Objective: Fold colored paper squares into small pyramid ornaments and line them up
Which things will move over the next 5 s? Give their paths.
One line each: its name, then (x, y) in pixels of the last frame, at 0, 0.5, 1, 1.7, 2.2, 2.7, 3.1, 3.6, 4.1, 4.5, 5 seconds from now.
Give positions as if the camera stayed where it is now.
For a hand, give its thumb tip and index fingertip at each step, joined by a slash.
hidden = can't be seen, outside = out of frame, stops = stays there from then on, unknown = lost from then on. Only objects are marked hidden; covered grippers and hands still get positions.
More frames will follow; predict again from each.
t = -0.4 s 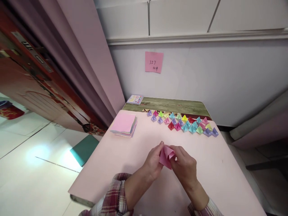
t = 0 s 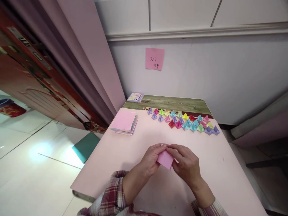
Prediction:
pink origami paper: (166, 159) (167, 158) (163, 151) (163, 151) (163, 152) (164, 151) (163, 151) (162, 151) (161, 152) (165, 145) (162, 153)
left hand: (168, 146)/(169, 146) (170, 144)/(170, 143) (162, 148)/(161, 141) (155, 153)/(161, 150) (158, 153)/(161, 151) (164, 149)/(162, 150) (161, 148)/(160, 148) (158, 149)/(159, 147) (159, 150)/(159, 148) (160, 147)/(163, 149) (159, 156)/(160, 157)
right hand: (175, 154)/(166, 149) (170, 149)/(169, 151) (169, 149)/(170, 153) (170, 156)/(168, 150) (168, 149)/(168, 151) (169, 149)/(168, 150) (167, 147)/(169, 150) (167, 149)/(169, 148) (166, 150)/(167, 153) (173, 148)/(169, 147) (168, 157)/(167, 158)

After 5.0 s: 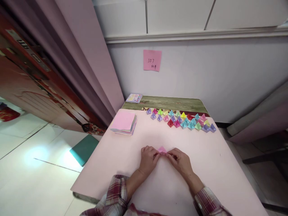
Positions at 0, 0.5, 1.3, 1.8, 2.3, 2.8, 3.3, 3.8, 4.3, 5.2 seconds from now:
pink origami paper: (162, 151) (161, 150) (168, 153) (171, 156) (175, 154) (178, 153) (181, 156) (175, 156) (171, 152) (173, 154)
left hand: (159, 154)/(160, 155) (158, 153)/(157, 151) (170, 156)/(168, 156) (174, 157)/(171, 158) (174, 146)/(173, 153) (176, 149)/(177, 154) (182, 156)/(179, 155) (181, 157)/(178, 156) (172, 155)/(172, 158) (171, 155)/(174, 148)
right hand: (168, 154)/(166, 155) (164, 152)/(166, 149) (169, 154)/(172, 154) (175, 152)/(174, 153) (178, 150)/(179, 154) (181, 149)/(180, 152) (181, 149)/(178, 153) (179, 151)/(178, 153) (174, 156)/(173, 153) (180, 156)/(176, 151)

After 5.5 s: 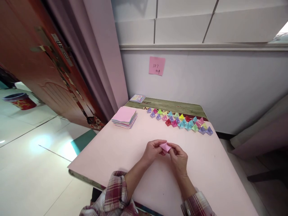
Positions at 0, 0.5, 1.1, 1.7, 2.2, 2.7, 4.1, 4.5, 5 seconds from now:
pink origami paper: (166, 147) (160, 150) (159, 151) (158, 150) (158, 151) (158, 151) (159, 154) (164, 145) (161, 150)
left hand: (165, 149)/(167, 142) (161, 148)/(160, 142) (158, 150)/(159, 151) (153, 151)/(159, 151) (157, 151)/(159, 153) (157, 148)/(158, 148) (159, 151)/(158, 149) (159, 146)/(160, 148) (155, 153)/(157, 154)
right hand: (170, 148)/(168, 144) (165, 149)/(163, 147) (163, 151)/(161, 152) (162, 153)/(161, 154) (162, 152)/(161, 153) (162, 149)/(164, 154) (162, 151)/(163, 150) (165, 148)/(163, 147) (164, 153)/(163, 151)

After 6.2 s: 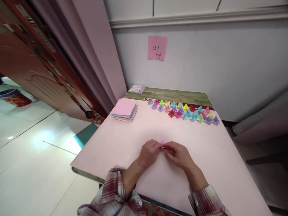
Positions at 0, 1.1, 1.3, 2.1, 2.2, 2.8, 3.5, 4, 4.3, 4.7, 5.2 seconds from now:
pink origami paper: (162, 145) (162, 145) (163, 145) (160, 143) (162, 139) (162, 122) (161, 125) (162, 121) (164, 120) (163, 120) (161, 120)
left hand: (160, 148)/(162, 149) (160, 144)/(160, 147) (159, 144)/(159, 147) (158, 145)/(159, 142) (159, 142)/(157, 136) (161, 119)/(160, 121) (161, 119)/(161, 125) (165, 123)/(161, 129) (165, 124)/(162, 126) (163, 122)/(161, 120) (162, 120)/(162, 123)
right hand: (167, 152)/(162, 147) (166, 144)/(165, 146) (163, 144)/(166, 144) (161, 144)/(164, 146) (162, 140)/(165, 142) (163, 122)/(163, 126) (163, 121)/(163, 125) (165, 121)/(165, 123) (166, 120)/(166, 122) (167, 119)/(165, 121) (165, 121)/(164, 122)

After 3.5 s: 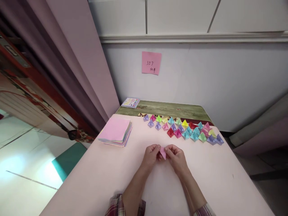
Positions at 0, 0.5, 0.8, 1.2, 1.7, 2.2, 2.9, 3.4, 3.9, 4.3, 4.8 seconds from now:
pink origami paper: (163, 152) (163, 147) (165, 146) (165, 146) (162, 146) (164, 150) stops
left hand: (162, 146)/(162, 153) (168, 152)/(163, 158) (168, 152)/(164, 154) (165, 150)/(163, 146) (164, 147)/(164, 149) (165, 149)/(163, 153) (166, 151)/(163, 150) (167, 152)/(165, 155) (163, 150)/(165, 153) (167, 153)/(165, 153) (167, 152)/(165, 154)
right hand: (165, 148)/(165, 152) (167, 147)/(167, 149) (169, 146)/(168, 147) (169, 146)/(167, 146) (167, 148)/(165, 147) (166, 150)/(165, 149) (165, 149)/(165, 146) (165, 150)/(164, 148) (170, 152)/(164, 150) (170, 152)/(164, 149) (166, 152)/(163, 145)

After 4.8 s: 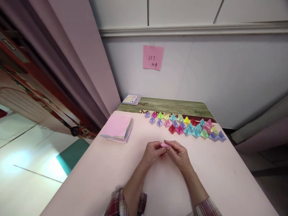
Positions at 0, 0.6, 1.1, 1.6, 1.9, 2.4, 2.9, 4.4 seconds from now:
left hand: (169, 149)/(167, 150) (168, 147)/(164, 147) (165, 144)/(162, 148) (161, 139)/(160, 144) (157, 141)/(158, 143) (163, 145)/(167, 141) (161, 144)/(162, 143) (162, 145)/(165, 146)

